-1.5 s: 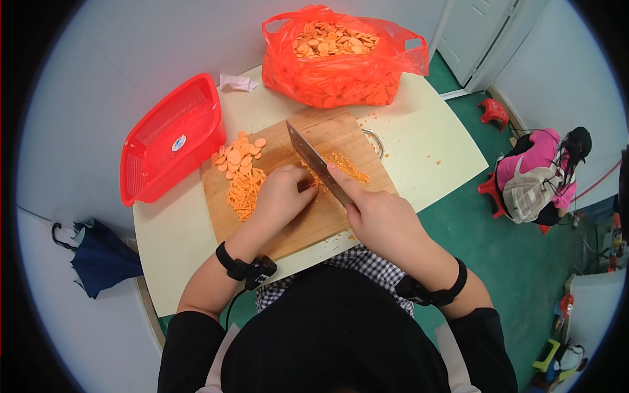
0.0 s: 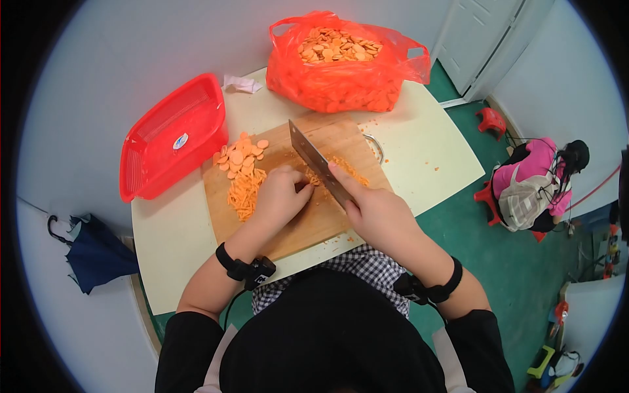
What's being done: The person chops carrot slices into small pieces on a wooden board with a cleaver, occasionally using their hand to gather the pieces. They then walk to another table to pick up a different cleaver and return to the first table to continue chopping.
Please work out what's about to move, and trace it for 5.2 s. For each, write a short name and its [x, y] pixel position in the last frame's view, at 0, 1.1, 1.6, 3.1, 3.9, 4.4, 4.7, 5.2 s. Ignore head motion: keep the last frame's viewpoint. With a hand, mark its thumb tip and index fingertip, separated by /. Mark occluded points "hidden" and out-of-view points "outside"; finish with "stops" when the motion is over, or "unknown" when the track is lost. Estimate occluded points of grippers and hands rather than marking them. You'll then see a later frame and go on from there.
left hand: [309, 188]/[304, 183] [307, 193]/[299, 189] [308, 184]/[298, 178] [283, 173]/[283, 172] [310, 184]/[304, 180] [268, 177]/[266, 177] [248, 184]/[248, 184] [214, 183]/[217, 180]

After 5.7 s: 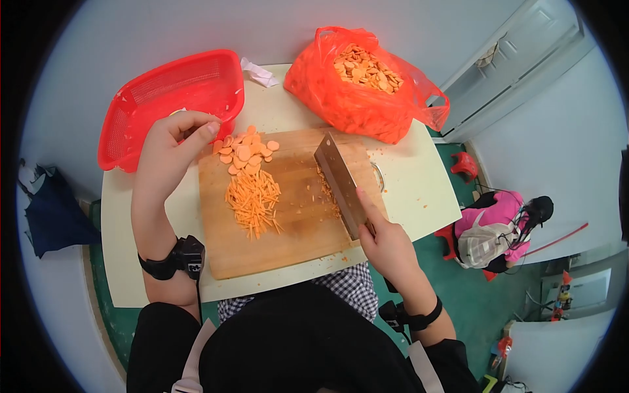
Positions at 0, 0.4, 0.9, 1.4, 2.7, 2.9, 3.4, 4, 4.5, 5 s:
steel cleaver: [341, 185] [340, 179] [342, 178] [349, 174] [341, 180] [340, 180] [346, 180] [355, 179] [362, 183] [361, 182]
left hand: [214, 126]/[216, 128] [226, 129]/[225, 128] [273, 166]/[272, 161] [262, 161]/[262, 154] [249, 150]/[248, 142] [250, 148]/[250, 143] stops
right hand: [365, 229]/[363, 190] [365, 226]/[365, 186] [369, 223]/[365, 183] [372, 221]/[370, 181] [367, 226]/[365, 185] [368, 231]/[363, 191] [371, 225]/[369, 186] [376, 225]/[376, 187] [385, 226]/[384, 189] [383, 226]/[383, 187]

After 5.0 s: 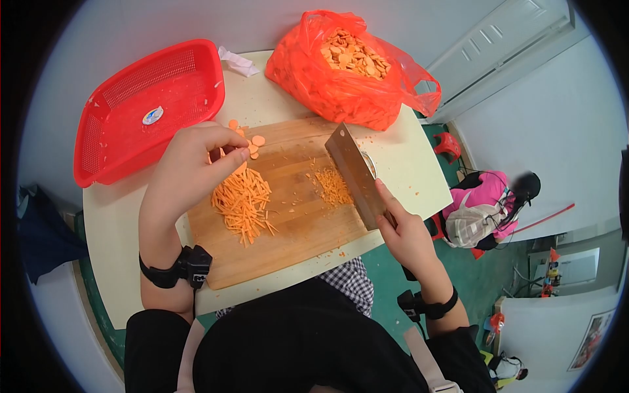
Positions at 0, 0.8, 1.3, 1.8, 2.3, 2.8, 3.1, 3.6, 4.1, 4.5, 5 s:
steel cleaver: [356, 176] [341, 179] [333, 184] [336, 181] [343, 181] [354, 177] [356, 177] [360, 178] [367, 177] [369, 180] [377, 183]
left hand: [243, 153]/[242, 147] [241, 154]/[239, 147] [242, 154]/[240, 146] [241, 155]/[240, 146] [241, 155]/[240, 145] [244, 152]/[241, 147] [243, 152]/[240, 146] [241, 151]/[239, 145] [243, 152]/[238, 146] [223, 147]/[220, 140] [188, 236]/[186, 232]
right hand: [381, 220]/[380, 181] [371, 226]/[366, 187] [363, 231]/[358, 190] [365, 230]/[360, 188] [371, 226]/[369, 185] [378, 223]/[379, 182] [382, 223]/[382, 183] [386, 224]/[386, 183] [390, 223]/[391, 185] [386, 224]/[389, 185] [395, 221]/[400, 183]

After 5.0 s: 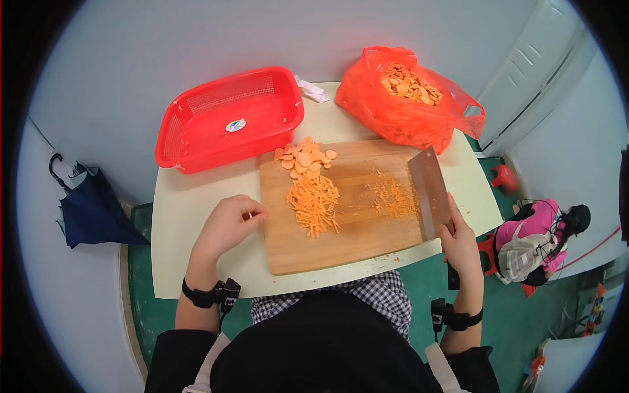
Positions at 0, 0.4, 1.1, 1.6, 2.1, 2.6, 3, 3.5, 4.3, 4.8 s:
steel cleaver: [429, 194] [426, 194] [423, 193] [423, 191] [426, 191] [428, 194] [427, 196] [424, 194] [393, 181] [392, 182]
small bunch of carrot strips: hidden hidden [309, 189] [310, 186] [334, 188] [377, 197] stops
left hand: [262, 218]/[260, 216] [236, 245]/[235, 241] [291, 197]/[302, 187] [295, 196]/[300, 189] [328, 195]/[327, 186] [368, 207]/[357, 190] [382, 203]/[369, 194] [374, 204]/[369, 193] stops
right hand: [445, 228]/[450, 194] [442, 229]/[445, 192] [441, 230]/[442, 191] [440, 231]/[443, 190] [441, 231]/[445, 191] [440, 229]/[444, 190] [439, 228]/[442, 189] [437, 225]/[439, 189] [418, 220]/[413, 184] [418, 221]/[413, 186]

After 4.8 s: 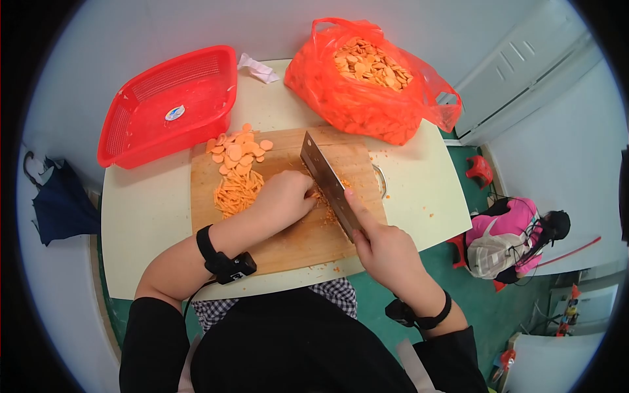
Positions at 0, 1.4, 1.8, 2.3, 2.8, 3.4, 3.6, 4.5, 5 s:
right hand: [360, 233]/[354, 190] [363, 238]/[355, 195] [361, 239]/[354, 195] [361, 239]/[355, 195] [365, 237]/[360, 193] [363, 240]/[356, 197] [364, 242]/[356, 199] [362, 244]/[355, 200] [360, 243]/[350, 203]

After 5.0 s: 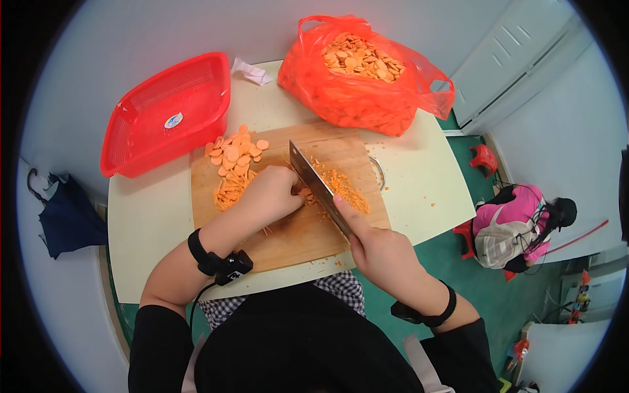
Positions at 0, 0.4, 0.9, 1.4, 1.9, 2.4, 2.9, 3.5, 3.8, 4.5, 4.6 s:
steel cleaver: [318, 189] [327, 182] [317, 190] [321, 194] [329, 190] [331, 184] stops
left hand: [301, 199]/[293, 194] [299, 200]/[294, 191] [304, 200]/[300, 196] [303, 201]/[297, 198] [304, 199]/[299, 196] [309, 198]/[307, 192] [306, 198]/[299, 194] [308, 194]/[301, 193] [301, 196]/[295, 193] [287, 193]/[283, 190] [285, 191]/[280, 189]
right hand: [357, 235]/[344, 195] [362, 236]/[354, 192] [352, 242]/[340, 198] [357, 244]/[346, 200] [361, 238]/[353, 195] [364, 233]/[355, 189] stops

